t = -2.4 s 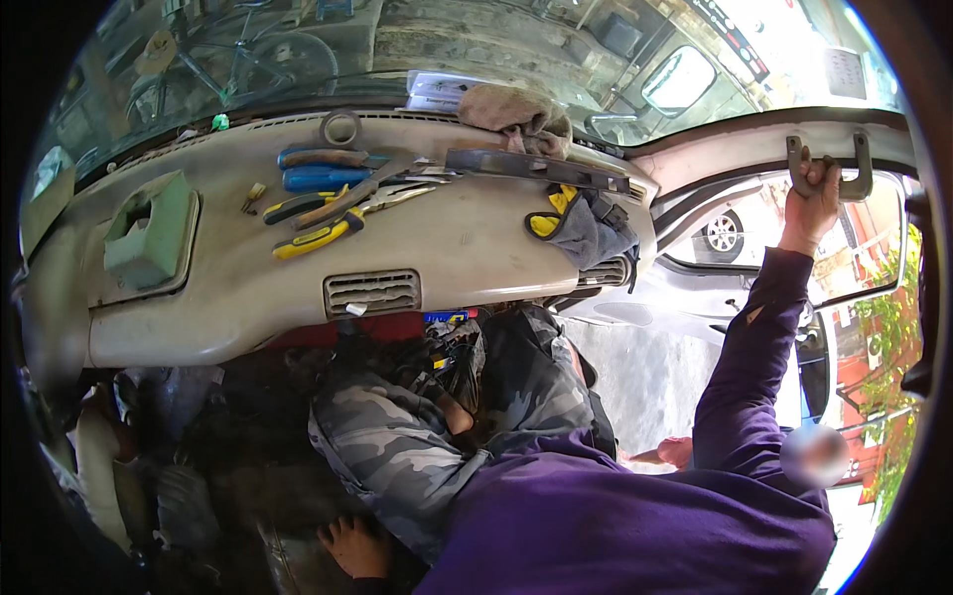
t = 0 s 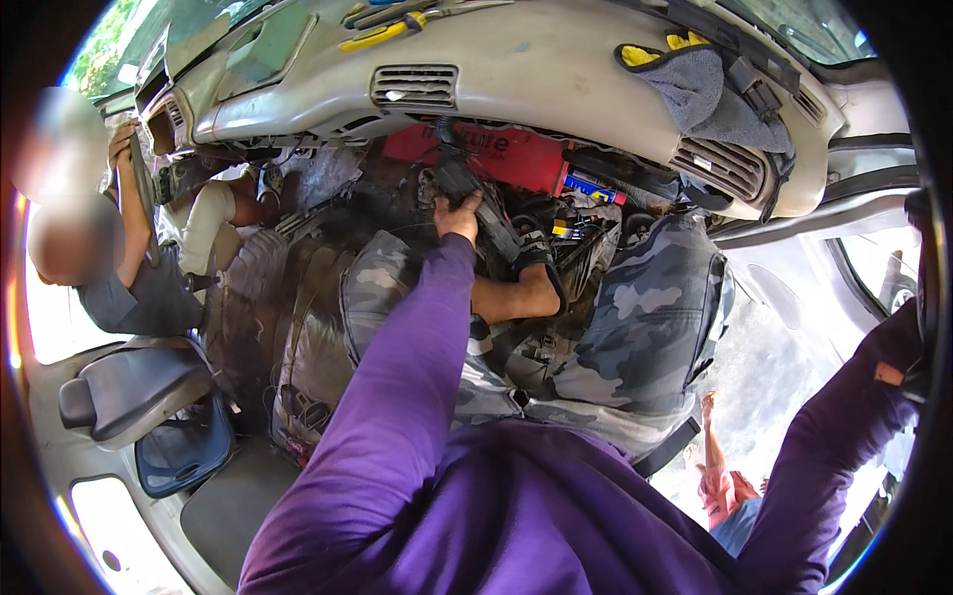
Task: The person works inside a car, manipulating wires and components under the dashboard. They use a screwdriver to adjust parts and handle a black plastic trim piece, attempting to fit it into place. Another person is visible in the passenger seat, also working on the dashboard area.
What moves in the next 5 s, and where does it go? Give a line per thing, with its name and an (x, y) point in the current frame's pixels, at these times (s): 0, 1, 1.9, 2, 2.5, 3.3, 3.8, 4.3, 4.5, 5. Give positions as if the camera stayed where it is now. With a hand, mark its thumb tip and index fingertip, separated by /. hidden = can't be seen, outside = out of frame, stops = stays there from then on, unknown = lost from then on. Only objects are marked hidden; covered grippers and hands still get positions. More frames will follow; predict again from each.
black plastic wiring harness cover: (484, 217) (505, 234) (523, 244) (531, 242) (499, 244) (505, 233) (508, 240) (513, 235) (517, 236) (531, 240)
left hand: (474, 193)/(447, 193) (484, 205)/(482, 214) (498, 208)/(492, 194) (498, 209)/(496, 194) (455, 145)/(465, 154) (463, 144)/(473, 145) (466, 146)/(478, 148) (467, 144)/(481, 144) (474, 145)/(480, 143) (477, 150)/(481, 142)
right hand: (910, 233)/(916, 219) (475, 151)/(486, 144) (489, 161)/(502, 146) (496, 177)/(500, 147) (474, 193)/(482, 150) (483, 155)/(497, 148) (491, 154)/(499, 140) (492, 149)/(497, 143) (506, 148)/(505, 137) (529, 146)/(526, 138)

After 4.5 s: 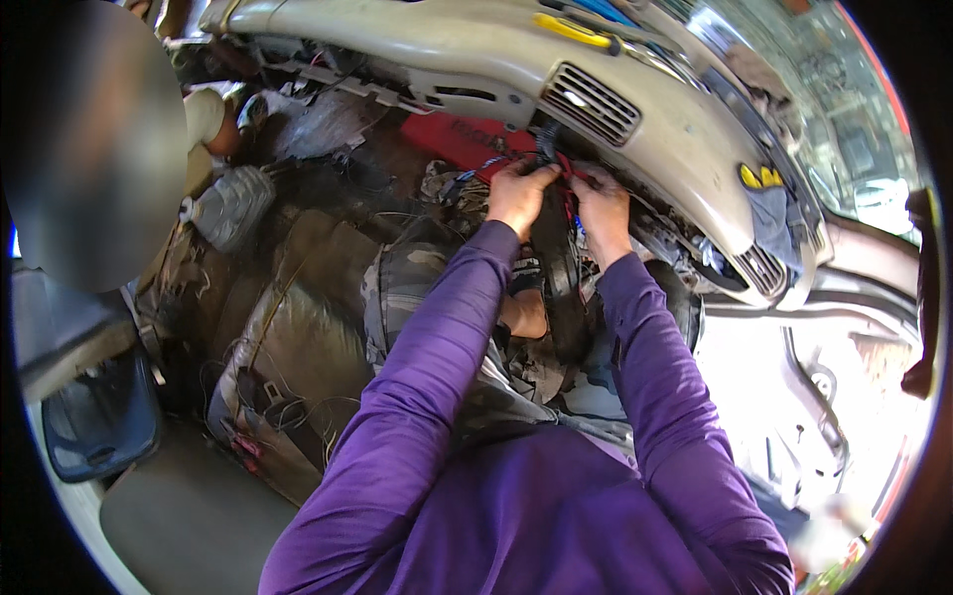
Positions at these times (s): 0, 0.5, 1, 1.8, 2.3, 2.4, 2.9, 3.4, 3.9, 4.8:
black plastic wiring harness cover: (555, 260) (564, 268) (552, 262) (549, 259) (553, 260) (559, 260) (560, 257) (562, 259) (530, 259) (534, 244)
left hand: (554, 164)/(550, 162) (559, 171)/(555, 163) (546, 165)/(552, 165) (519, 151)/(534, 156) (536, 159)/(539, 165) (541, 161)/(544, 165) (536, 161)/(544, 148) (533, 152)/(544, 150) (519, 157)/(533, 162) (525, 162)/(515, 153)
right hand: (572, 177)/(571, 165) (585, 181)/(580, 172) (563, 169)/(568, 162) (556, 168)/(551, 165) (552, 177)/(556, 173) (558, 175)/(561, 172) (561, 173)/(560, 167) (557, 172)/(556, 170) (543, 177)/(543, 175) (688, 295)/(681, 260)

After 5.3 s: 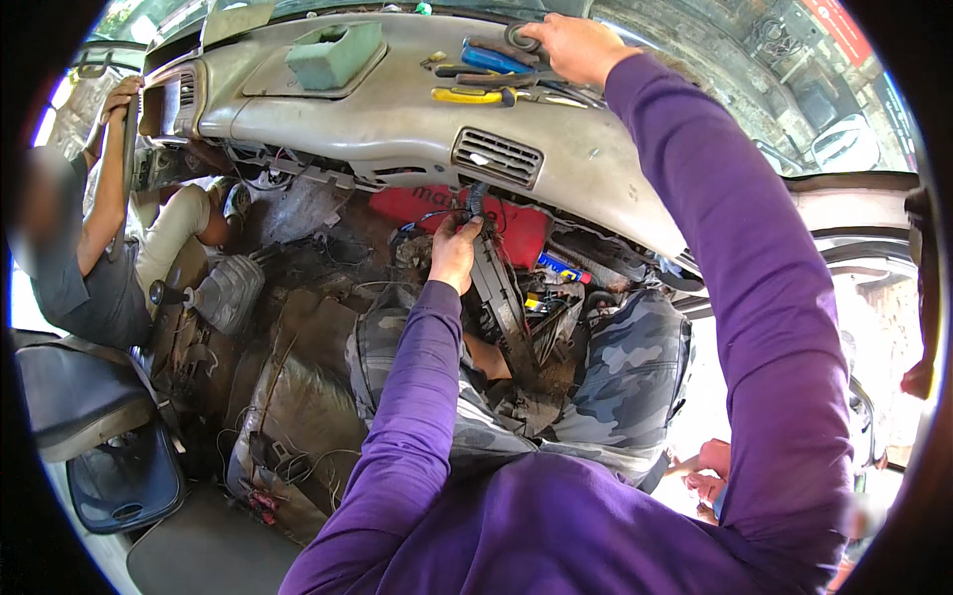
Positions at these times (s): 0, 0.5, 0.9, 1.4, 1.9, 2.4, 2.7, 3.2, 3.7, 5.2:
roll of black electrical tape: (523, 36) (489, 56) (500, 214) (485, 218) (520, 224) (511, 222) (520, 229) (517, 232) (511, 240) (519, 235)
left hand: (479, 216)/(476, 213) (463, 225)/(465, 223) (471, 221)/(469, 217) (474, 231)/(476, 218) (475, 223)/(482, 217) (482, 221)/(477, 205) (485, 232)/(475, 214) (494, 238)/(494, 217) (500, 243)/(497, 220) (500, 242)/(495, 236)
right hand: (549, 45)/(524, 32) (520, 100)/(523, 78) (500, 227)/(507, 213) (494, 239)/(492, 221) (521, 232)/(517, 221) (523, 232)/(514, 225) (530, 236)/(521, 227) (516, 251)/(511, 232) (508, 255)/(501, 240) (515, 243)/(517, 226)

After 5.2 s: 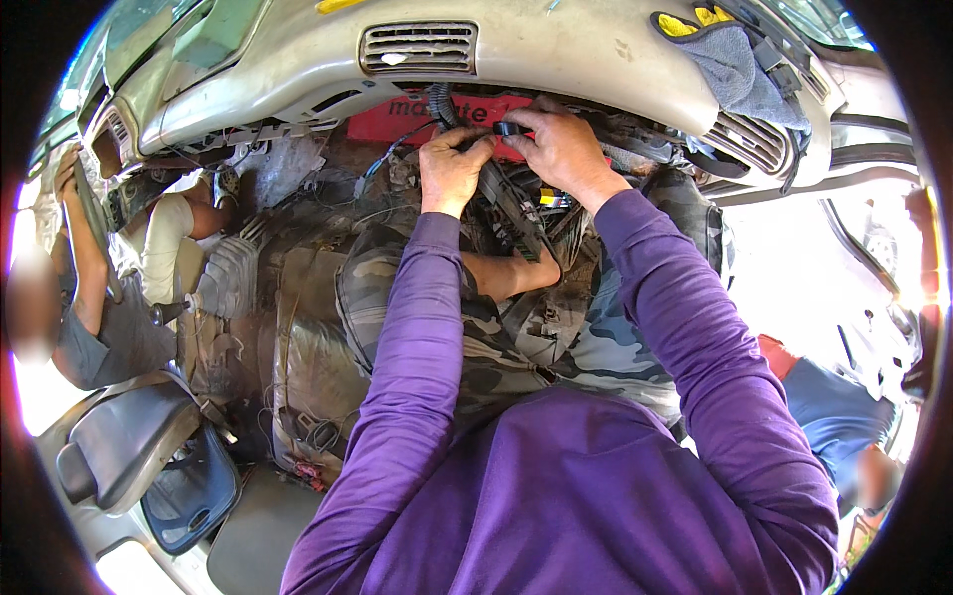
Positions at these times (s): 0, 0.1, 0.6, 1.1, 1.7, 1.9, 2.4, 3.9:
roll of black electrical tape: (511, 128) (507, 130) (507, 137) (513, 125) (495, 142) (491, 147) (482, 155) (478, 154)
left hand: (492, 140)/(486, 134) (488, 142)/(482, 137) (484, 148)/(479, 141) (494, 138)/(484, 122) (499, 146)/(486, 133) (492, 151)/(484, 133) (485, 155)/(486, 140) (474, 149)/(481, 145)
right hand: (509, 138)/(509, 117) (508, 140)/(508, 117) (500, 148)/(501, 126) (513, 138)/(515, 119) (519, 141)/(517, 130) (515, 147)/(516, 136) (515, 135)/(516, 124) (491, 139)/(490, 147)

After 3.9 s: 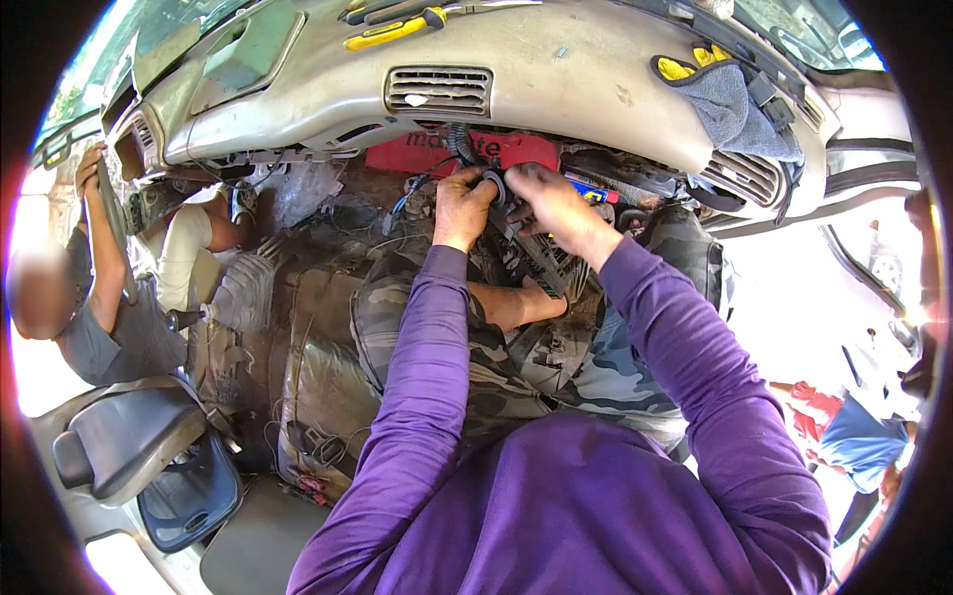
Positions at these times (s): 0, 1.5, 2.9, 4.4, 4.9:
black plastic wiring harness cover: (526, 250) (529, 237) (540, 235) (538, 243) (546, 234)
roll of black electrical tape: (493, 187) (502, 147) (453, 170) (513, 142) (460, 174)
left hand: (490, 183)/(496, 179) (471, 152)/(488, 153) (429, 166)/(446, 148) (475, 171)/(488, 166) (473, 181)/(465, 163)
right hand: (505, 174)/(504, 181) (511, 156)/(503, 144) (463, 176)/(450, 167) (515, 141)/(511, 147) (472, 169)/(458, 152)

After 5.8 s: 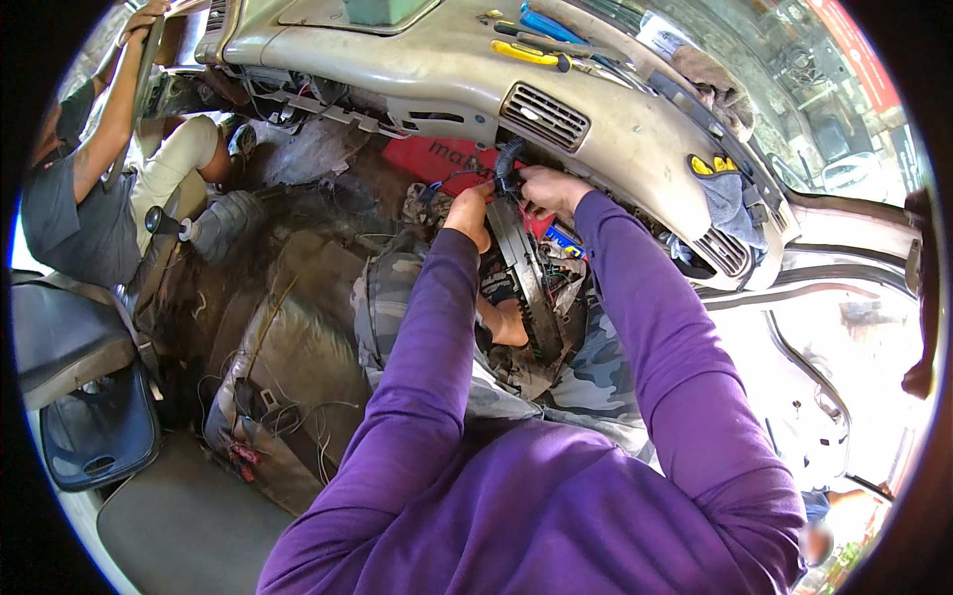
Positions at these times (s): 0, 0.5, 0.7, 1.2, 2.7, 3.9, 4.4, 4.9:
black plastic wiring harness cover: (524, 268) (531, 271) (545, 269) (528, 274) (530, 272) (536, 274) (517, 265) (516, 259)
roll of black electrical tape: (517, 184) (523, 189) (494, 196) (516, 186) (518, 187) (519, 188) (523, 180) (525, 175)
left hand: (486, 186)/(496, 190) (516, 204)/(486, 178) (513, 195)/(470, 182) (478, 183)/(497, 195) (482, 184)/(489, 198) (494, 189)/(503, 201) (495, 183)/(500, 187) (503, 178)/(501, 179)
right hand: (523, 197)/(509, 193) (528, 198)/(521, 178) (514, 192)/(504, 182) (522, 195)/(506, 189) (523, 200)/(510, 186) (531, 196)/(521, 182) (525, 186)/(529, 173) (514, 182)/(520, 167)

